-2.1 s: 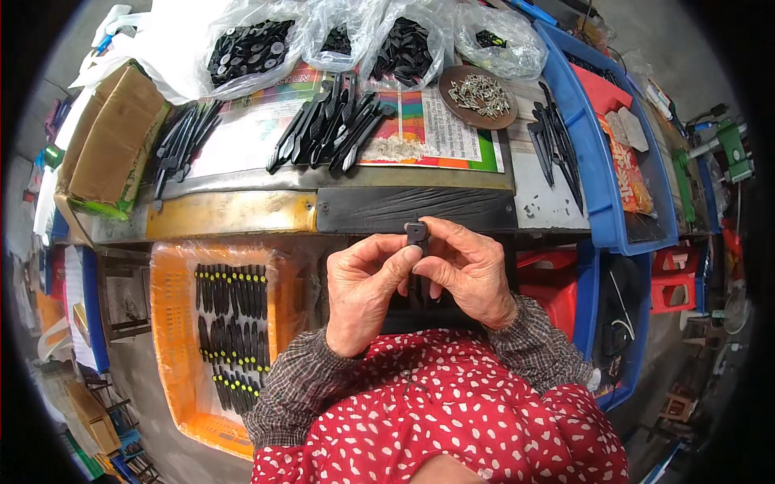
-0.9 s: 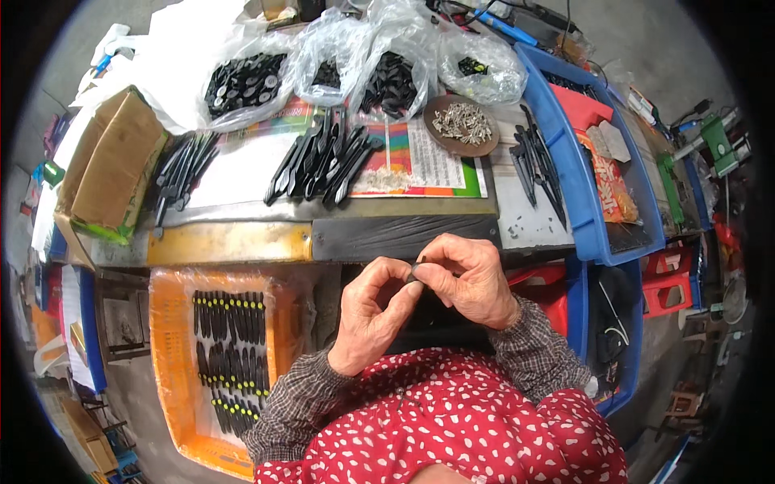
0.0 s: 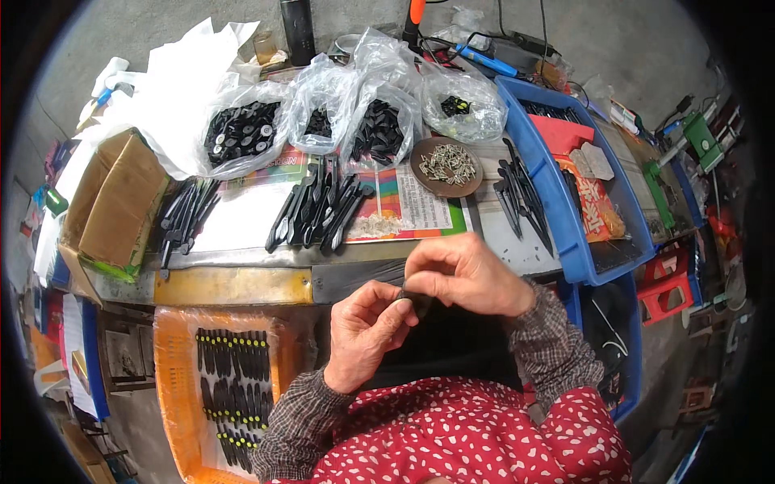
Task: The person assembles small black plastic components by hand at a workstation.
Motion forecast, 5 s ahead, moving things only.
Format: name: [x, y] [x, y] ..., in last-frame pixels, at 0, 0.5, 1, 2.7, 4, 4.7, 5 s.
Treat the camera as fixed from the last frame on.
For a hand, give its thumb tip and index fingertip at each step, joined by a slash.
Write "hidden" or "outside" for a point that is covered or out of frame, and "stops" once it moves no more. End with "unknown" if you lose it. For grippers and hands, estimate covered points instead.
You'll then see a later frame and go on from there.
black plastic arm with round disc head: [409, 300] [382, 280] [369, 284] [353, 293] hidden [406, 323] [410, 326]
short black plastic stem piece: hidden hidden hidden [373, 205] [402, 280] [419, 302] [422, 305]
left hand: [402, 302]/[405, 301] [379, 294]/[380, 292] [366, 298]/[366, 294] [350, 306]/[353, 304] unknown
right hand: [411, 277]/[416, 273] [402, 154]/[403, 147] [294, 135]/[297, 133] [367, 215]/[365, 207] [396, 276]/[404, 282] [411, 312]/[411, 308] [415, 317]/[414, 309]

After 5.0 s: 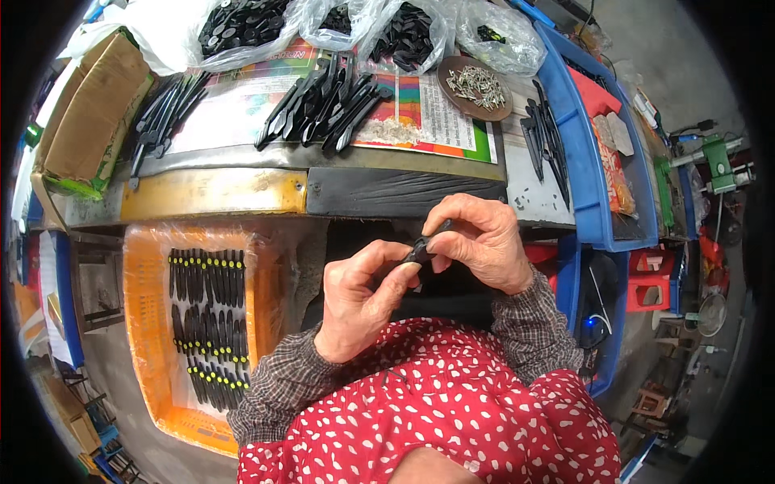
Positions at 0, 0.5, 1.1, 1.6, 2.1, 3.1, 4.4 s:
black plastic arm with round disc head: [419, 253] [433, 266] [430, 266] [431, 263] [438, 240] [399, 174] [415, 209]
short black plastic stem piece: [440, 229] [447, 236] [445, 241] [448, 235] [448, 223] [407, 147] [427, 182]
left hand: [412, 268]/[413, 260] [424, 278]/[428, 279] [423, 274]/[423, 281] [427, 271]/[424, 277] [433, 249]/[434, 246] [395, 190]/[393, 188] [414, 227]/[411, 217]
right hand: [431, 242]/[429, 232] [432, 242]/[432, 249] [428, 245]/[431, 253] [434, 241]/[435, 249] [457, 207]/[452, 204] [481, 124]/[489, 116] [428, 224]/[440, 210]

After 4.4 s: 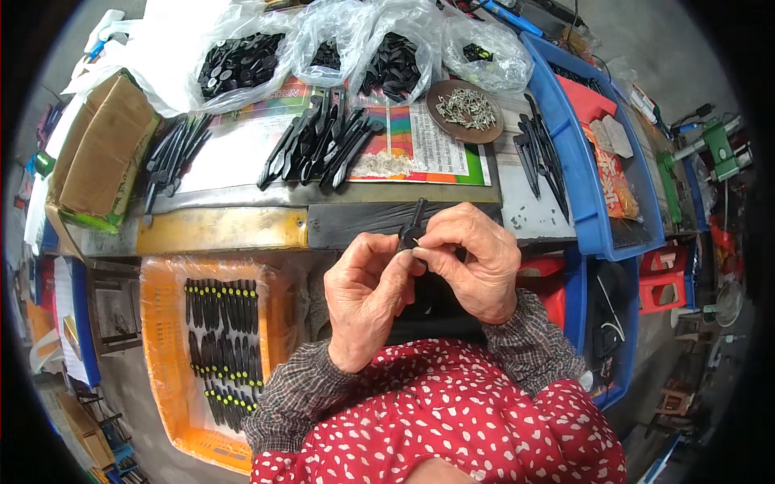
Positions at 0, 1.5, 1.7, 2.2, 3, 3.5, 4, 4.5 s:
black plastic arm with round disc head: [408, 240] [413, 243] [427, 252] [431, 256] [415, 246] [415, 249] [426, 256] [418, 252]
short black plastic stem piece: [418, 213] [424, 218] [439, 221] [442, 226] [429, 221] [428, 224] [439, 227] [433, 228]
left hand: [407, 257]/[405, 247] [415, 259]/[413, 259] [421, 266]/[419, 268] [423, 270]/[423, 272] [414, 263]/[413, 265] stops
right hand: [420, 253]/[429, 240] [415, 245]/[415, 235] [431, 226]/[425, 231] [433, 224]/[429, 238] [421, 244]/[421, 245] [420, 238]/[417, 233] [430, 232]/[420, 243] [420, 254]/[417, 244]

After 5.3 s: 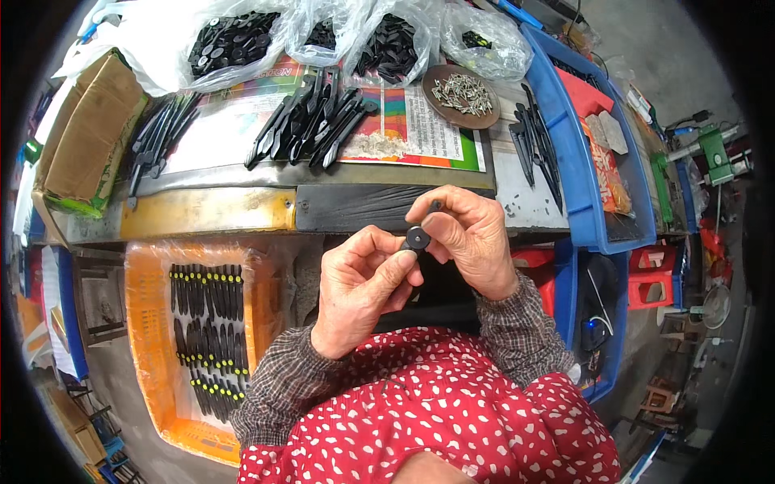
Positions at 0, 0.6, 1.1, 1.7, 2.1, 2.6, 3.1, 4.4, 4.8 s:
black plastic arm with round disc head: [417, 240] [409, 234] [404, 235] [403, 237] [418, 241] [415, 235] [402, 217] [393, 207] [394, 208]
short black plastic stem piece: [434, 209] [423, 208] [421, 211] [420, 211] [434, 212] [433, 207] [419, 193] [407, 185] [408, 187]
left hand: [409, 255]/[408, 257] [403, 251]/[406, 248] [404, 250]/[403, 250] [402, 250]/[404, 252] [414, 255]/[415, 248] [402, 248]/[404, 228] [399, 233]/[399, 207] [391, 227]/[388, 207] [390, 228]/[387, 208]
right hand: [421, 218]/[413, 218] [418, 227]/[412, 209] [409, 232]/[405, 222] [410, 233]/[406, 216] [423, 218]/[418, 219] [417, 211]/[423, 211] [490, 52]/[493, 51] [474, 48]/[475, 46] [472, 48]/[475, 46]

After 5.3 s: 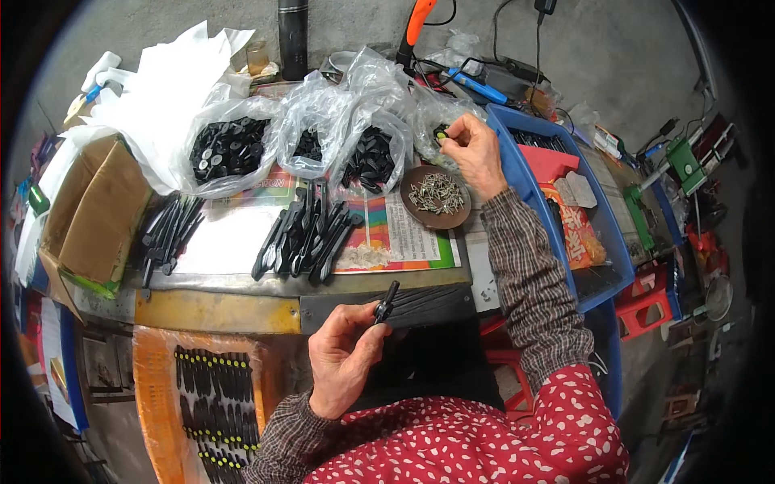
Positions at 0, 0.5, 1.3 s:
black plastic arm with round disc head: [381, 312] [380, 311] [395, 326]
short black plastic stem piece: [391, 292] [387, 289] [402, 305]
small black cap with yellow dot: [442, 136] [406, 284] [402, 332]
left hand: [381, 328]/[377, 313] [375, 328]/[373, 312] [392, 343]/[391, 327]
right hand: [444, 142]/[451, 138] [416, 289]/[415, 277] [407, 330]/[409, 319]

